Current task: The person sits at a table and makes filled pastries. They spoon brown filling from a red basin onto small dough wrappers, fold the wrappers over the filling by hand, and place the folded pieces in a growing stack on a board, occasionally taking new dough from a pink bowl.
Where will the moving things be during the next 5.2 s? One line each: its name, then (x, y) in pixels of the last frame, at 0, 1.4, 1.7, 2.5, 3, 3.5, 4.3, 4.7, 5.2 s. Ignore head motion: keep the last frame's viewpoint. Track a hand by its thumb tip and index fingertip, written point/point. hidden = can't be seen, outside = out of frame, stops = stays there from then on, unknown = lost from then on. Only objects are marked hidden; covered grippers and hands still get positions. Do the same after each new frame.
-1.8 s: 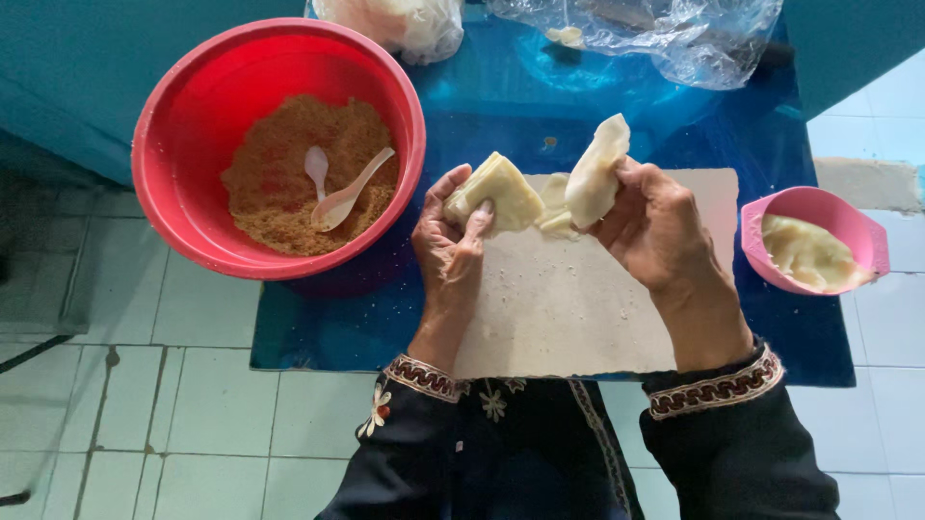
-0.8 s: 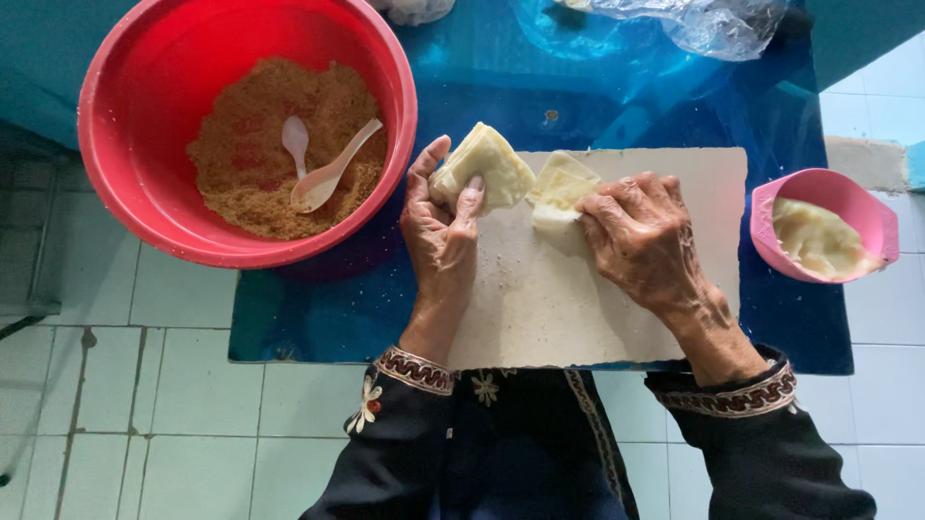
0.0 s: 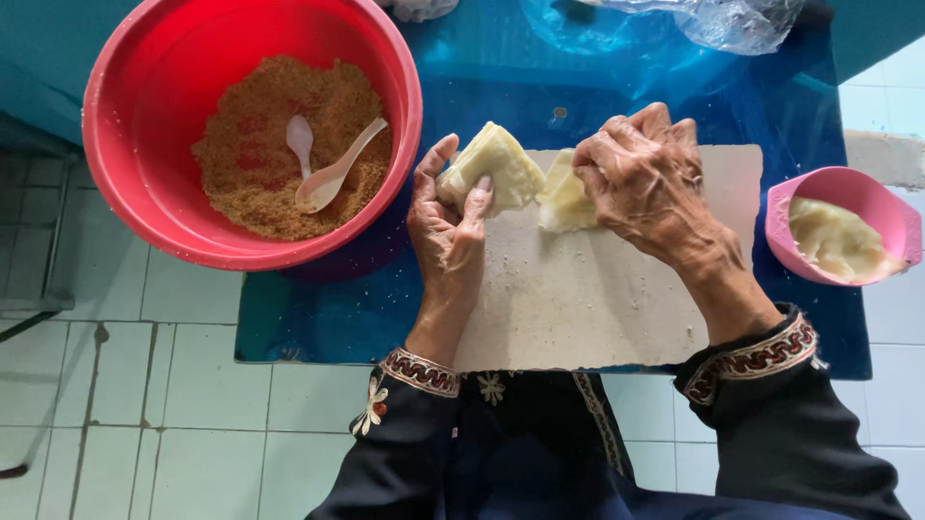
stack of dough wrappers: (493, 168) (499, 166) (498, 166) (506, 166) (507, 162) (508, 157) (511, 163) stops
thin dough wrapper: hidden (636, 136) (571, 195) (576, 205) stops
left hand: (489, 183)/(454, 139) (485, 180)/(455, 130) (483, 181)/(453, 131) (500, 197)/(456, 127) (508, 194)/(455, 120) (507, 186)/(465, 120) (517, 183)/(490, 136) (531, 188)/(499, 145) (514, 183)/(503, 147)
right hand: (580, 169)/(582, 165) (648, 132)/(648, 128) (582, 219)/(589, 207) (582, 209)/(583, 190) (527, 186)/(529, 168) (519, 189)/(527, 169) (540, 177)/(535, 166) (543, 184)/(540, 173) (538, 193)/(536, 180)

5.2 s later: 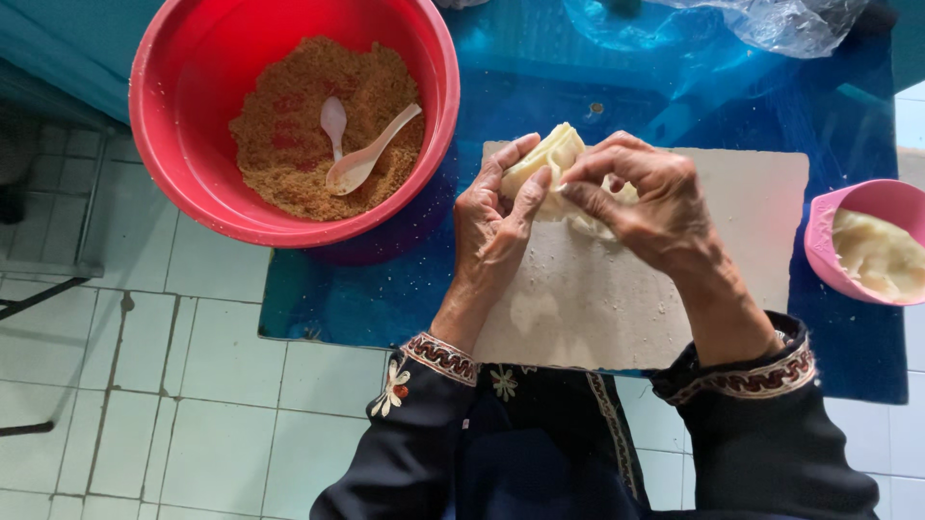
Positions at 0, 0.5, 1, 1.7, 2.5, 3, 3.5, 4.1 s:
thin dough wrapper: hidden hidden (566, 173) (571, 165) (690, 214) (620, 207) (609, 220) (612, 211)
left hand: (544, 177)/(535, 141) (544, 177)/(535, 138) (563, 184)/(542, 135) (549, 178)/(537, 135) (524, 172)/(516, 131) (521, 172)/(514, 132) (519, 171)/(513, 131) (521, 185)/(517, 131)
right hand: (568, 189)/(568, 176) (554, 193)/(562, 178) (567, 189)/(574, 179) (573, 184)/(582, 172) (667, 183)/(671, 182) (616, 247)/(619, 235) (622, 200)/(627, 190) (630, 196)/(632, 182)

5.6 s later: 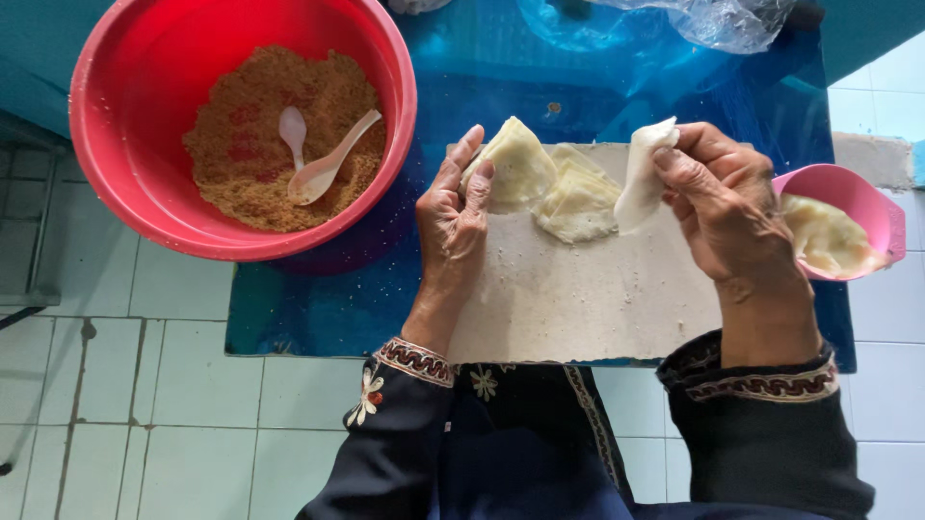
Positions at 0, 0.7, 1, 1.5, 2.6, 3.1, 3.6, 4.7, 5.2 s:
thin dough wrapper: (643, 173) (589, 217) (586, 226) (578, 223) hidden hidden (592, 218) hidden hidden
thin dough wrapper: hidden hidden hidden hidden hidden hidden (658, 145) (589, 236) (586, 240)
left hand: (490, 167)/(480, 132) (487, 167)/(475, 131) (488, 168)/(476, 132) (487, 171)/(473, 131) (487, 195)/(481, 117) (504, 177)/(487, 128) (497, 172)/(480, 128) stops
right hand: (662, 149)/(654, 142) (586, 245)/(589, 237) (581, 255)/(590, 232) (585, 201)/(588, 194) (519, 186)/(524, 174) (521, 189)/(533, 173) (683, 141)/(672, 131) (590, 270)/(594, 257) (588, 207)/(593, 196)

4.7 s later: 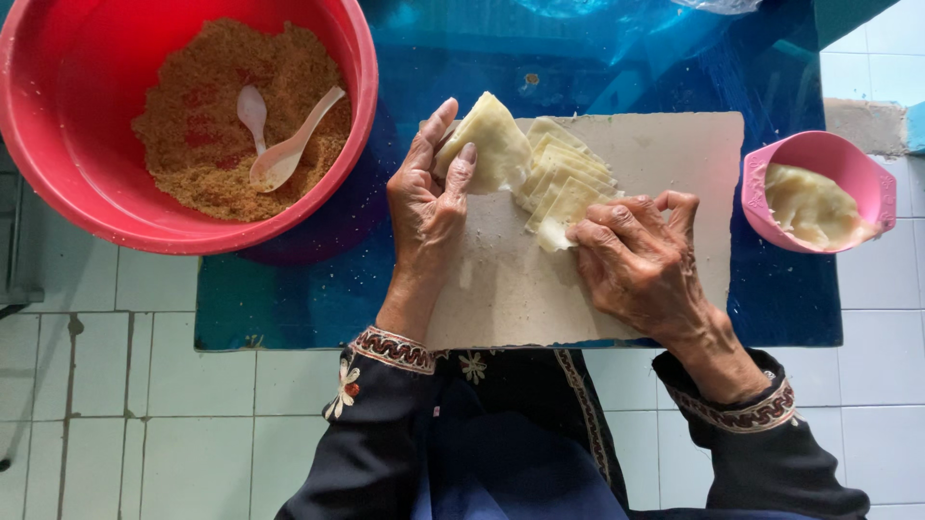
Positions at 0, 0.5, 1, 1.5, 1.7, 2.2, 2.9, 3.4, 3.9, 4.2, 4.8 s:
stack of dough wrappers: (487, 143) (487, 144) (489, 142) (483, 129) (487, 132) (488, 124) (492, 126) (495, 134) stops
thin dough wrapper: hidden hidden hidden hidden hidden hidden (490, 147) (641, 139) (579, 213) (581, 221) (561, 235)
left hand: (474, 150)/(451, 103) (475, 149)/(453, 102) (478, 166)/(454, 100) (480, 161)/(457, 94) (486, 178)/(455, 92) (489, 154)/(457, 87) (498, 158)/(477, 105) (486, 156)/(471, 107) (483, 157)/(469, 107) (480, 157)/(466, 107) (478, 180)/(468, 101)
right hand: (573, 249)/(576, 236) (571, 183)/(575, 172) (580, 181)/(587, 171) (494, 176)/(499, 149) (495, 178)/(504, 155) (499, 168)/(504, 152) (516, 159)/(519, 148) (662, 127)/(664, 117) (593, 234)/(597, 231) (591, 256)/(589, 245) (549, 219)/(555, 194)

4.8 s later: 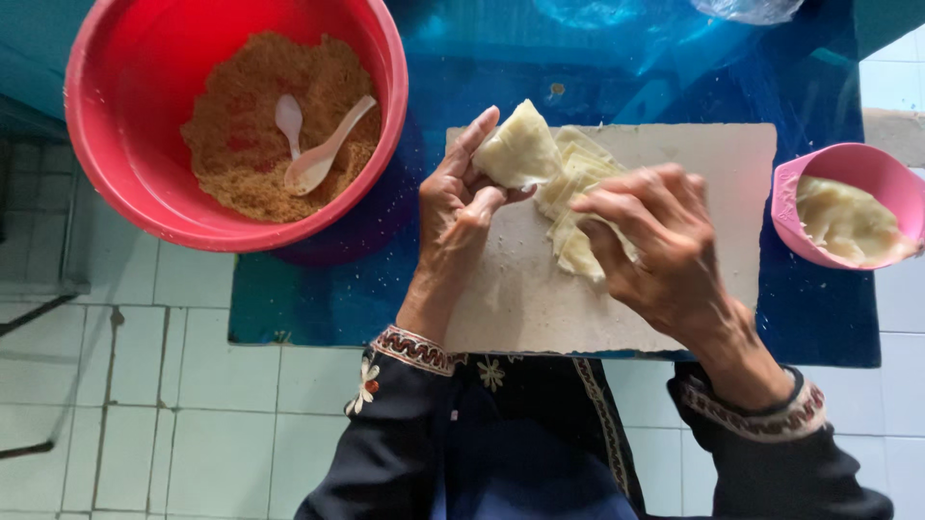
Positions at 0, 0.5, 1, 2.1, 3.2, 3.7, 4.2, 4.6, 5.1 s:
thin dough wrapper: hidden (519, 163) (580, 146) (609, 243) (600, 246) (600, 246) (600, 246) hidden hidden
thin dough wrapper: hidden hidden hidden hidden (539, 156) (572, 151) (631, 224) (604, 238) (623, 248)
left hand: (501, 187)/(494, 110) (523, 167)/(507, 117) (521, 167)/(512, 120) (504, 159)/(497, 117) (520, 172)/(511, 117) (530, 170)/(515, 123) (524, 170)/(512, 127) stops
right hand: (571, 228)/(578, 203) (538, 176)/(548, 161) (619, 129)/(611, 127) (612, 279)/(619, 267) (574, 149)/(565, 148) (627, 128)/(610, 131) (666, 213)/(646, 200) (631, 238)/(629, 229) (641, 287)/(637, 271)

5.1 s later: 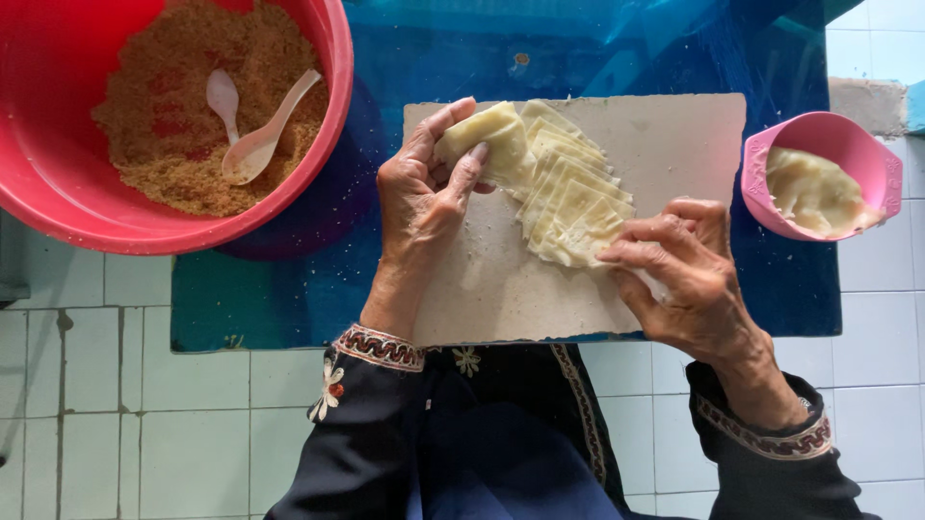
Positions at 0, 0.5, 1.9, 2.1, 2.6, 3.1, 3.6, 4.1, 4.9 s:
thin dough wrapper: (594, 231) (583, 234) (567, 244) (567, 244) (567, 244) (567, 244) hidden hidden hidden
thin dough wrapper: hidden hidden hidden (504, 151) (532, 118) (627, 136) (590, 244) (590, 260) (590, 269)
left hand: (486, 149)/(472, 101) (484, 150)/(470, 102) (488, 152)/(470, 92) (497, 153)/(477, 99) (495, 148)/(482, 103) (491, 145)/(479, 103) (486, 147)/(475, 103) (487, 151)/(475, 102) (485, 176)/(461, 76)
right hand: (613, 268)/(609, 251) (580, 242)/(574, 221) (506, 174)/(517, 147) (509, 166)/(520, 143) (550, 129)/(548, 124) (663, 119)/(651, 105) (613, 259)/(612, 253) (606, 287)/(606, 268) (505, 172)/(514, 144)

